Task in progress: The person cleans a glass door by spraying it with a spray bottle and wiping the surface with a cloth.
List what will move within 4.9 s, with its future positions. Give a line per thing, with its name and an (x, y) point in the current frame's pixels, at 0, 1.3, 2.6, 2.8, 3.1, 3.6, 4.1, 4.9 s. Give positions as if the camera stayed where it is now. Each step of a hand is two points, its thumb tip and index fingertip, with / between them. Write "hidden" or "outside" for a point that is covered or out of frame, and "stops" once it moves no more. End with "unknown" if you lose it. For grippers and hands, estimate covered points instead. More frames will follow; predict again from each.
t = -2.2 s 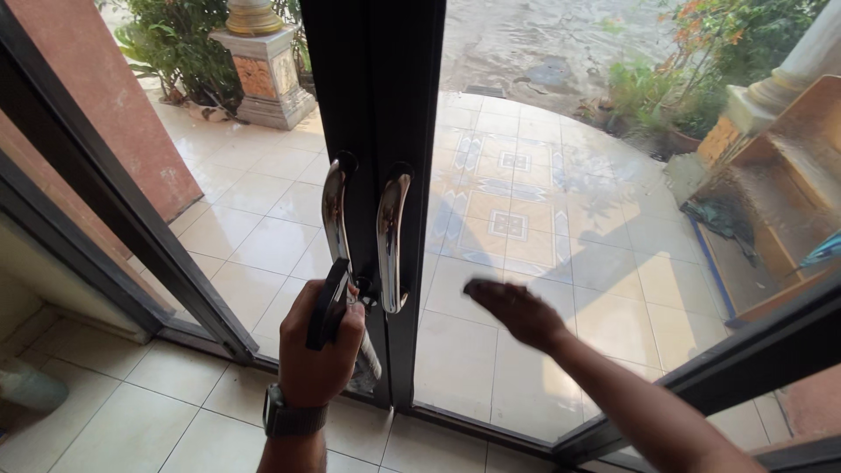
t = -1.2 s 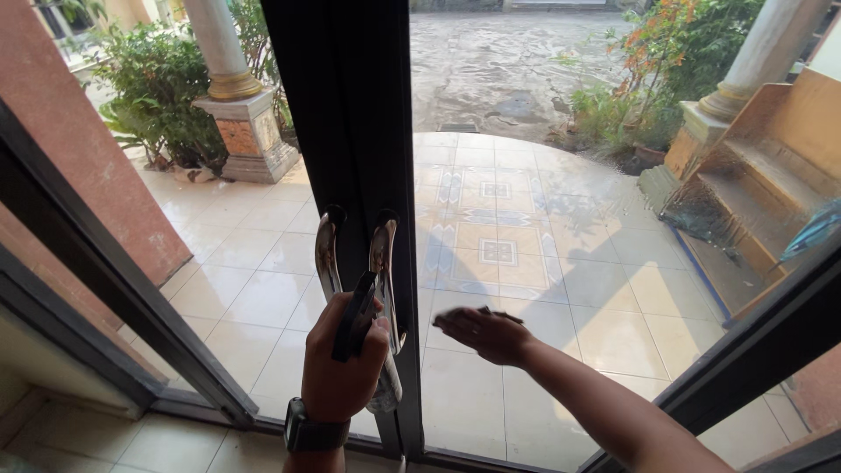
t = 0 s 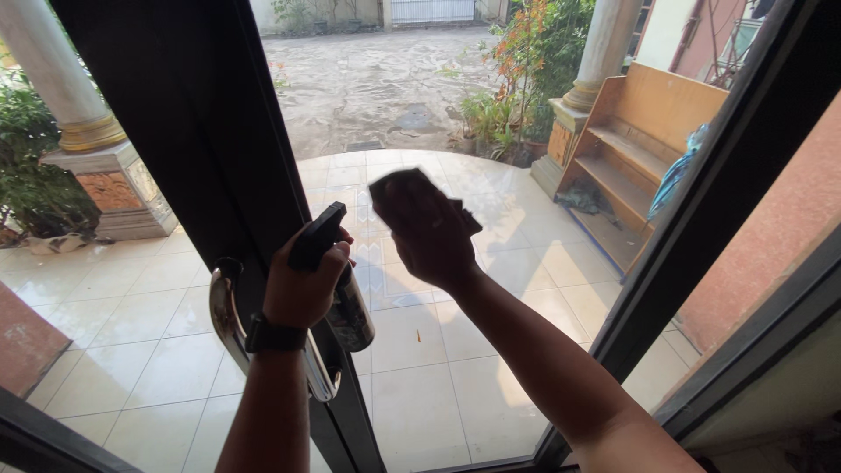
black spray bottle: (339, 286) (321, 282) (311, 292) (305, 295) (295, 288) (300, 282) (302, 281) (316, 283)
dark folded cloth: (420, 205) (563, 212) (355, 210) (397, 135) (666, 38) (608, 268) (729, 34) (606, 303)
left hand: (342, 247)/(348, 238) (311, 237)/(322, 231) (300, 241)/(315, 237) (291, 244)/(307, 236) (278, 238)/(287, 213) (281, 234)/(296, 228) (284, 233)/(296, 229) (300, 236)/(313, 229)
right hand: (405, 228)/(382, 194) (538, 228)/(546, 188) (330, 226)/(304, 203) (398, 168)/(366, 123) (618, 70)/(649, 6) (595, 270)/(622, 240) (708, 52)/outside (583, 303)/(615, 279)

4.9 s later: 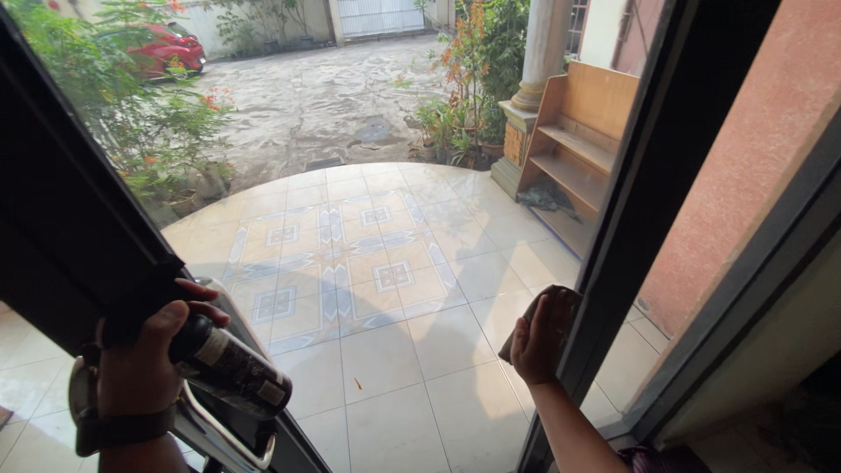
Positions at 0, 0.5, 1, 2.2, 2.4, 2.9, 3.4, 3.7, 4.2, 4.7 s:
black spray bottle: (208, 353) (224, 364) (224, 373) (212, 377) (219, 374) (220, 368) (206, 379) (196, 379) (189, 386) (229, 386)
dark folded cloth: (541, 319) (566, 69) outside (610, 120) (571, 148) (204, 115) (326, 241) (568, 43) (567, 279) (561, 16)
left hand: (179, 306)/(202, 292) (201, 314)/(212, 276) (212, 316)/(234, 305) (185, 325)/(198, 282) (192, 321)/(204, 277) (203, 313)/(226, 300) (187, 328)/(201, 292) (175, 327)/(188, 287) (167, 329)/(198, 315) (212, 334)/(227, 292)
right hand: (521, 322)/(547, 295) (525, 83)/(565, 17) outside (594, 131)/(643, 74) (539, 155)/(584, 104) (185, 159)/(123, 85) (322, 264)/(266, 246) (512, 90)/(520, 28) (548, 289)/(577, 252) (520, 24)/outside

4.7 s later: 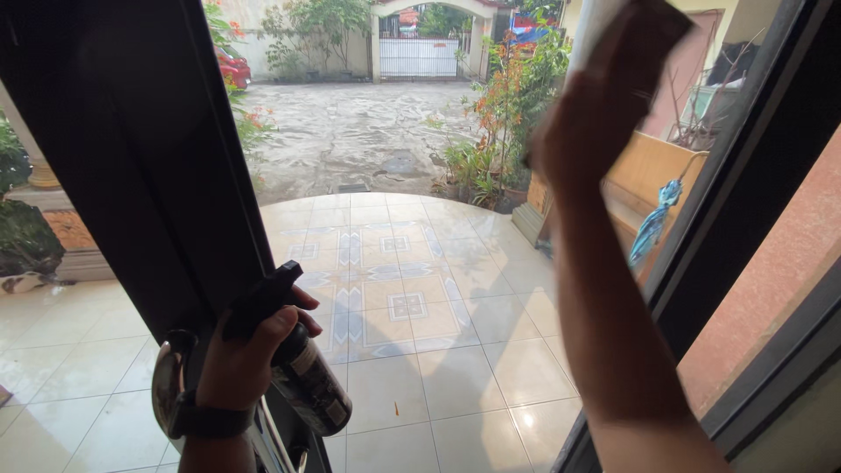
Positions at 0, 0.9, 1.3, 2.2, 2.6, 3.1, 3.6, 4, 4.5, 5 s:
black spray bottle: (297, 361) (282, 397) (312, 406) (375, 422) (336, 429) (275, 422) (265, 438) (278, 442) outside outside
dark folded cloth: (623, 72) (614, 219) (426, 259) (621, 285) (472, 303) (438, 320) (479, 353) (389, 349) (517, 365) (447, 378)
left hand: (291, 311)/(300, 278) (279, 358)/(281, 335) (315, 368)/(324, 352) (381, 386)/(387, 372) (345, 391)/(353, 376) (294, 386)/(305, 376) (285, 401)/(296, 393) (295, 408)/(306, 400) (291, 437)/(302, 428) (304, 435)/(316, 423)
right hand: (585, 75)/(637, 21) (598, 231)/(634, 194) (399, 282)/(406, 239) (596, 297)/(622, 267) (445, 308)/(467, 282) (423, 340)/(419, 305) (483, 341)/(523, 338) (367, 368)/(371, 332) (537, 357)/(568, 361) (477, 366)/(456, 361)

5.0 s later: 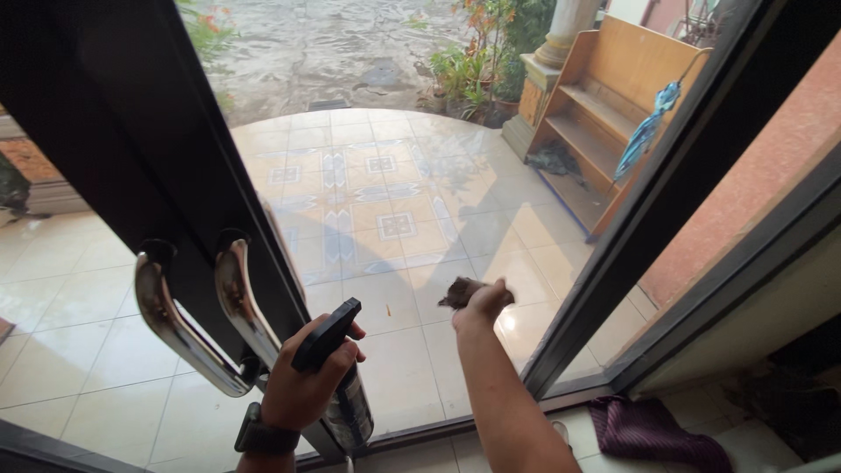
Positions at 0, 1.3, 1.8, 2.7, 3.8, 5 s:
black spray bottle: (340, 381) (341, 390) (379, 401) (434, 400) (649, 373) (375, 410)
dark folded cloth: (470, 292) (455, 230) (466, 311) (614, 202) (554, 306) (416, 230)
left hand: (350, 344)/(359, 334) (353, 358)/(359, 341) (384, 367)/(386, 350) (433, 367)/(422, 359) (663, 368)/(652, 366) (379, 376)/(371, 366)
right hand: (502, 280)/(479, 276) (427, 246)/(430, 210) (468, 328)/(438, 329) (586, 228)/(587, 198) (544, 328)/(543, 299) (392, 255)/(390, 213)

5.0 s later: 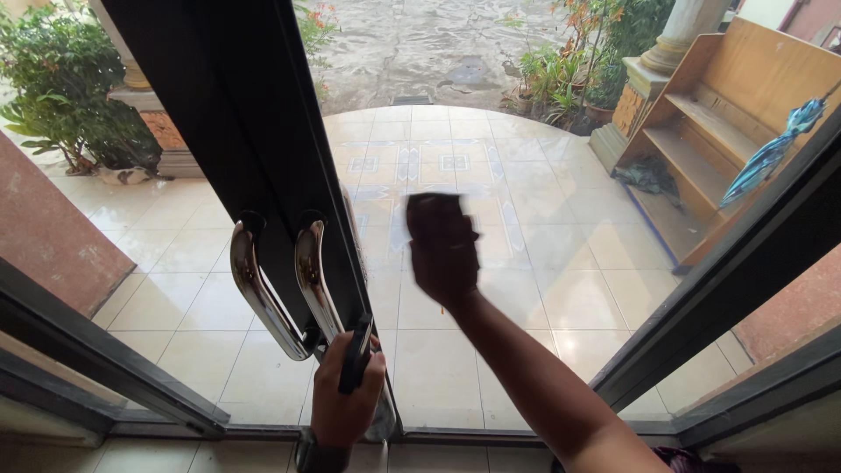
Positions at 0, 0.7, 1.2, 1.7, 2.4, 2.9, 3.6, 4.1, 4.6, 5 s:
black spray bottle: (368, 385) (384, 335) (379, 332) (390, 330) (481, 338) (437, 396) (308, 409) (312, 397) (308, 394) (294, 387)
dark folded cloth: (440, 226) (588, 256) (573, 234) (490, 267) (718, 196) (641, 283) (396, 257) (538, 288) (539, 319) (419, 268)
left hand: (377, 355)/(372, 344) (393, 305)/(393, 296) (390, 302)/(391, 293) (399, 300)/(399, 292) (488, 311)/(484, 302) (438, 363)/(434, 353) (320, 379)/(321, 367) (329, 372)/(332, 362) (326, 370)/(329, 361) (312, 362)/(315, 356)
right hand: (414, 247)/(418, 207) (556, 265)/(576, 228) (535, 240)/(574, 212) (486, 280)/(465, 260) (704, 201)/(735, 161) (601, 286)/(643, 268) (373, 272)/(352, 251) (517, 291)/(525, 266) (572, 319)/(594, 327) (395, 259)/(436, 244)

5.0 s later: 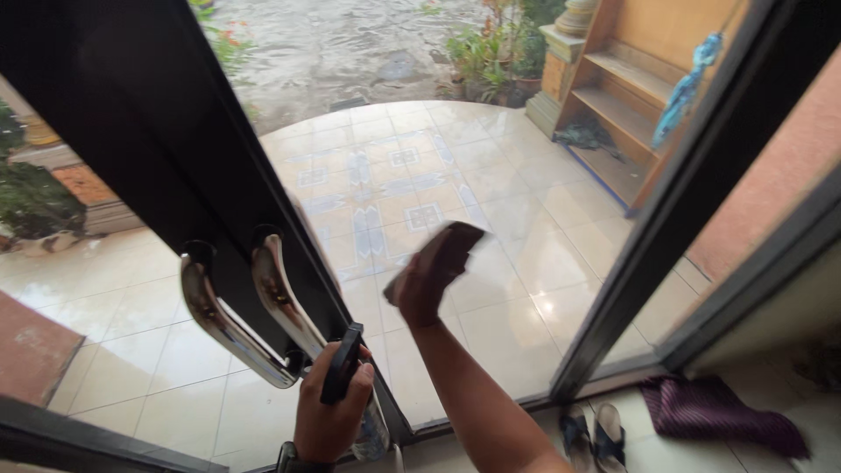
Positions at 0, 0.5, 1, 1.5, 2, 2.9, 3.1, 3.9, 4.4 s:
black spray bottle: (356, 397) (418, 393) (403, 414) (329, 453) (370, 444) (493, 406) (501, 405) (427, 345) (384, 293)
dark folded cloth: (438, 259) (579, 250) (557, 290) (460, 258) (422, 312) (493, 212) (498, 291) (702, 17) (429, 230)
left hand: (367, 369)/(366, 363) (426, 361)/(423, 353) (405, 378)/(404, 367) (330, 424)/(332, 410) (365, 413)/(363, 400) (480, 372)/(473, 359) (487, 369)/(480, 358) (422, 312)/(416, 301) (381, 258)/(379, 245)
right hand: (413, 255)/(449, 232) (552, 252)/(579, 223) (581, 282)/(600, 287) (448, 247)/(489, 236) (421, 327)/(390, 329) (481, 238)/(457, 214) (491, 315)/(467, 310) (644, 35)/outside (421, 253)/(392, 236)

